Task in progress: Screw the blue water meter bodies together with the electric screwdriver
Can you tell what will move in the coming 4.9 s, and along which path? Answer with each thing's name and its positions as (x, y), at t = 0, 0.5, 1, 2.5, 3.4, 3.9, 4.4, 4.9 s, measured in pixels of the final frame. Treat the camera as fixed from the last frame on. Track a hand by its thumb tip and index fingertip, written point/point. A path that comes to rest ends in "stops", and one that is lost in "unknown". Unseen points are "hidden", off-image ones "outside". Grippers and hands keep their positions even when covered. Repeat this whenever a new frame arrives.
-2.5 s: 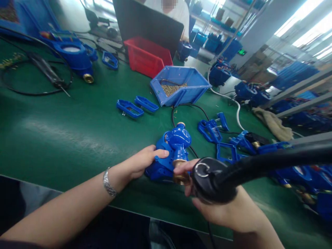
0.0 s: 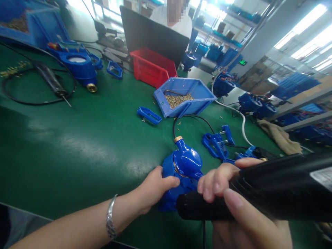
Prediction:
black electric screwdriver: (259, 192) (261, 192) (284, 197) (282, 191) (236, 149) (244, 149) (250, 172) (230, 180)
blue water meter with brass ends: (181, 176) (185, 175) (191, 181) (191, 181) (180, 182) (186, 197) (191, 203) (220, 210)
left hand: (180, 181)/(175, 173) (180, 178)/(176, 174) (187, 131)/(186, 128) (179, 171)/(177, 173) (181, 186)/(173, 169) (182, 186)/(170, 168) (172, 213)/(157, 180) (180, 176)/(187, 168)
right hand: (231, 185)/(245, 165) (227, 186)/(240, 163) (230, 189)/(245, 163) (322, 173)/outside (207, 147)/(223, 140) (212, 149)/(229, 133) (235, 155)/(242, 151) (225, 192)/(230, 175)

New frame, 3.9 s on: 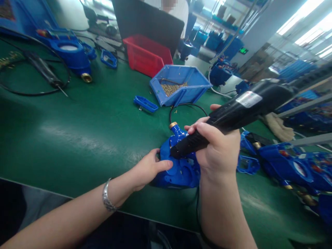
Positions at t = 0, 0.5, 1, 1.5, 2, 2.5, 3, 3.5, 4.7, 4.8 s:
black electric screwdriver: (228, 119) (240, 150) (220, 156) (218, 155) (218, 158) stops
blue water meter with brass ends: (176, 163) (182, 168) (199, 159) (190, 168) (167, 171) (162, 168) (174, 168) (173, 167) (167, 159) (171, 159)
left hand: (176, 162)/(166, 151) (167, 183)/(155, 162) (174, 152)/(180, 146) (185, 162)/(191, 154) (165, 158)/(162, 157) (169, 161)/(163, 160) (188, 163)/(178, 163) (188, 160)/(178, 163) (145, 158)/(151, 155) (150, 174)/(159, 157)
right hand: (200, 122)/(216, 107) (227, 136)/(234, 133) (214, 165)/(220, 152) (233, 175)/(226, 162) (168, 211)/(186, 167) (183, 203)/(190, 154) (207, 180)/(192, 152) (214, 172)/(200, 149) (171, 165)/(178, 142) (172, 166)/(180, 141)

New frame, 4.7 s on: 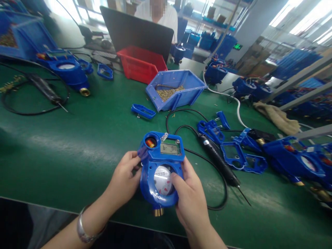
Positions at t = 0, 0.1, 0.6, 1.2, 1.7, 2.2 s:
left hand: (145, 167)/(151, 163) (150, 183)/(158, 165) (152, 203)/(161, 164) (158, 200)/(162, 164) (164, 194)/(160, 170) (161, 198)/(156, 170)
right hand: (170, 173)/(176, 148) (171, 173)/(177, 146) (188, 197)/(178, 154) (146, 185)/(157, 163) (150, 192)/(163, 170) (156, 198)/(166, 169)

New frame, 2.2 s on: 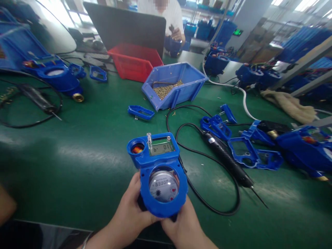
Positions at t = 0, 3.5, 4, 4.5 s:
blue water meter with brass ends: (159, 174) (96, 119) hidden hidden
right hand: (160, 208)/(169, 174) (103, 131)/(130, 120) (303, 157)/(310, 150) outside

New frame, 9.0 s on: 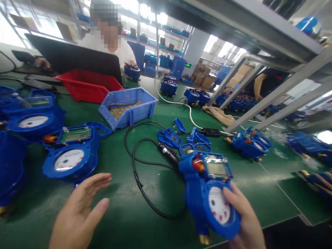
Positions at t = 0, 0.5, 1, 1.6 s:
blue water meter with brass ends: (210, 194) (121, 206) (120, 199) (118, 200)
blue meter cover with display window: (187, 149) (187, 149) (188, 153) (197, 154)
left hand: (103, 194)/(102, 177) (115, 195)/(106, 165) (120, 189)/(121, 170) (114, 190)/(118, 175)
right hand: (218, 188)/(214, 173) (125, 197)/(138, 176) (195, 154)/(204, 149) (205, 155)/(205, 154)

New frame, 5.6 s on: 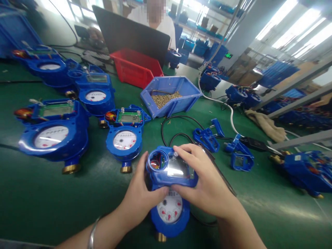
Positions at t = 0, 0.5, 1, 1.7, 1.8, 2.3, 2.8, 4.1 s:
blue water meter with brass ends: (170, 194) (168, 193) (168, 193) (172, 193) (172, 193) (187, 202) (171, 204) (168, 205)
blue meter cover with display window: (172, 168) (167, 169) (167, 168) (170, 168) (171, 168) (187, 243) (170, 247) (151, 238)
left hand: (169, 183)/(151, 152) (169, 186)/(155, 155) (167, 174)/(156, 154) (171, 170)/(159, 155) (170, 170)/(158, 154) (167, 215)/(172, 163) (144, 195)/(149, 176) (160, 208)/(166, 189)
right hand: (177, 180)/(173, 148) (174, 181)/(165, 151) (171, 187)/(168, 152) (180, 149)/(173, 157) (180, 149)/(172, 157) (200, 232)/(199, 165) (186, 227)/(191, 204) (175, 214)/(170, 206)

